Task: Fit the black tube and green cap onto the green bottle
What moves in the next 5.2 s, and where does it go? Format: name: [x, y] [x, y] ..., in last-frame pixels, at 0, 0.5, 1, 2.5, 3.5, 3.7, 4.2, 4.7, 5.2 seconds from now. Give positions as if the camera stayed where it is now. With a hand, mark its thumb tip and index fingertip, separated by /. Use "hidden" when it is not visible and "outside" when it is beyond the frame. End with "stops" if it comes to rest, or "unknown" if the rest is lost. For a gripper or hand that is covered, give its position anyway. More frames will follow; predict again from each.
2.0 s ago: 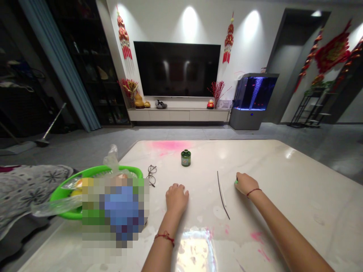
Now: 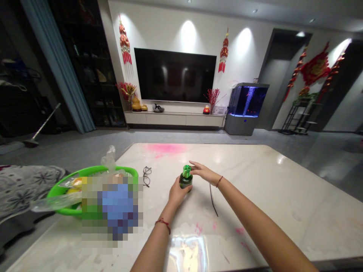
thin black tube: [212, 196] [212, 196] [212, 196] [212, 196] [212, 184] [212, 185] [212, 186] [211, 187] [208, 183]
right hand: [190, 173]/[187, 162] [195, 170]/[194, 166] [196, 171]/[196, 165] [214, 189]/[215, 187] [213, 186]/[212, 186] [214, 189]/[212, 186] [214, 189]/[212, 187] [214, 189]/[212, 187] [209, 188]/[208, 186]

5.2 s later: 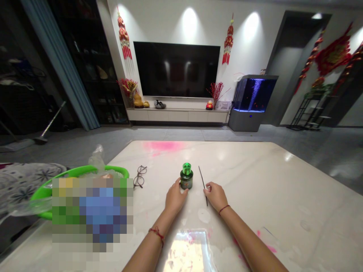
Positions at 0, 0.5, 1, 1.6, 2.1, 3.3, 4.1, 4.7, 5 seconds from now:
green glass bottle: [187, 180] [187, 180] [187, 181] [187, 181] [187, 181] [186, 181] [185, 190] [184, 191] [184, 195]
shiny green cap: [187, 168] [187, 168] [187, 169] [187, 169] [187, 169] [187, 169] [186, 177] [185, 178] [185, 182]
thin black tube: [204, 186] [194, 182] stops
left hand: [187, 190]/[182, 178] [184, 191]/[182, 179] [185, 191]/[174, 200] [159, 178]/[164, 202] [172, 183]/[173, 207] [178, 177]/[181, 176] [178, 185]/[176, 183] [186, 195]/[182, 180] [186, 198]/[182, 184]
right hand: [206, 190]/[205, 187] [206, 188]/[204, 187] [205, 188]/[215, 202] [217, 179]/[212, 205] [201, 184]/[204, 208] [189, 189]/[190, 174] [188, 188]/[191, 177] [191, 194]/[188, 180] [194, 196]/[188, 184]

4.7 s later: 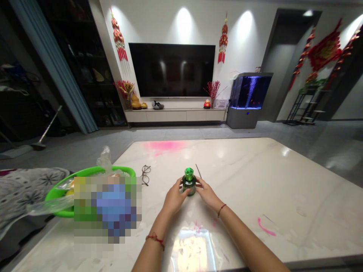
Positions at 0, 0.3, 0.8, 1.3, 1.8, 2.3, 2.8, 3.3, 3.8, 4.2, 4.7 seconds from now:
green glass bottle: [189, 186] [189, 189] [193, 195] [192, 197] [192, 198] [194, 196] [193, 195] [195, 192] [196, 189] [200, 192] [201, 195]
shiny green cap: [189, 174] [189, 177] [193, 181] [192, 183] [192, 185] [194, 184] [195, 184] [198, 178] [201, 175] [206, 177] [206, 178]
left hand: [191, 189]/[185, 176] [191, 192]/[186, 179] [191, 196]/[189, 187] [194, 200]/[190, 185] [195, 202]/[192, 186] [198, 201]/[192, 186] [201, 203]/[195, 188] [202, 199]/[195, 188] [203, 196]/[197, 183] [205, 199]/[200, 184] [207, 202]/[203, 188]
right hand: [195, 189]/[191, 176] [198, 190]/[192, 179] [202, 187]/[196, 184] [201, 190]/[196, 187] [200, 187]/[196, 188] [197, 178]/[195, 180] [191, 188]/[193, 182] [193, 181]/[195, 178] [197, 175]/[197, 173] [199, 170]/[204, 178] [202, 174]/[203, 179]

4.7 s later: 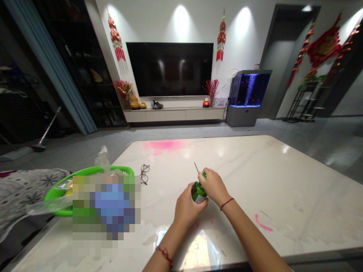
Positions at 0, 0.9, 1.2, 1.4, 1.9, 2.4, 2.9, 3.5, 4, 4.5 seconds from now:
green glass bottle: [199, 193] [196, 191] [195, 191] [194, 191] [194, 192] [195, 192] [193, 190] [189, 188] stops
shiny green cap: [204, 176] [202, 176] [201, 177] [198, 178] [197, 177] [200, 176] [197, 175] [189, 171] stops
left hand: [204, 200]/[200, 186] [204, 198]/[197, 184] [201, 198]/[195, 185] [200, 196]/[194, 184] [201, 196]/[197, 187] [203, 200]/[198, 187] [201, 196]/[195, 184] [198, 189]/[191, 180] [197, 188]/[192, 181] [186, 178]/[191, 176]
right hand: [200, 172]/[201, 178] [197, 176]/[195, 172] [198, 178]/[195, 171] [199, 178]/[195, 170] [200, 179]/[195, 170] [192, 178]/[197, 162] [192, 179]/[195, 163] [194, 176]/[192, 168] [194, 175]/[192, 172] [193, 175]/[191, 173]

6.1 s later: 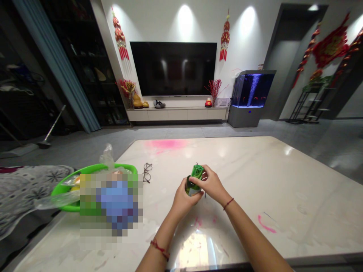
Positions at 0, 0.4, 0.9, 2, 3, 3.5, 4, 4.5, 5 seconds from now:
shiny green cap: [197, 172] [194, 170] [202, 174] [203, 174] [200, 172] [205, 174] stops
right hand: [191, 179]/[196, 171] [193, 178]/[193, 173] [194, 174]/[199, 171] [195, 174]/[199, 169] [200, 178]/[198, 166] [196, 173]/[200, 168] [196, 178]/[197, 168] [197, 174]/[199, 165] [200, 175]/[201, 168]

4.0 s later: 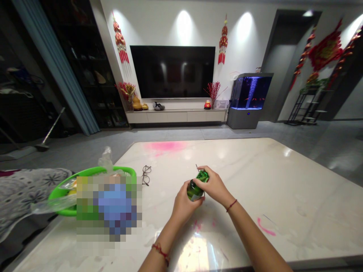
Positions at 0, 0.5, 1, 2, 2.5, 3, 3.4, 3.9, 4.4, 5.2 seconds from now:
right hand: [196, 180]/[197, 170] [196, 176]/[198, 167] [199, 177]/[200, 170] [198, 173]/[203, 170] [200, 181]/[200, 171] [197, 178]/[200, 169] [198, 179]/[200, 169] [198, 178]/[201, 163] [198, 182]/[198, 170] [204, 177]/[203, 167]

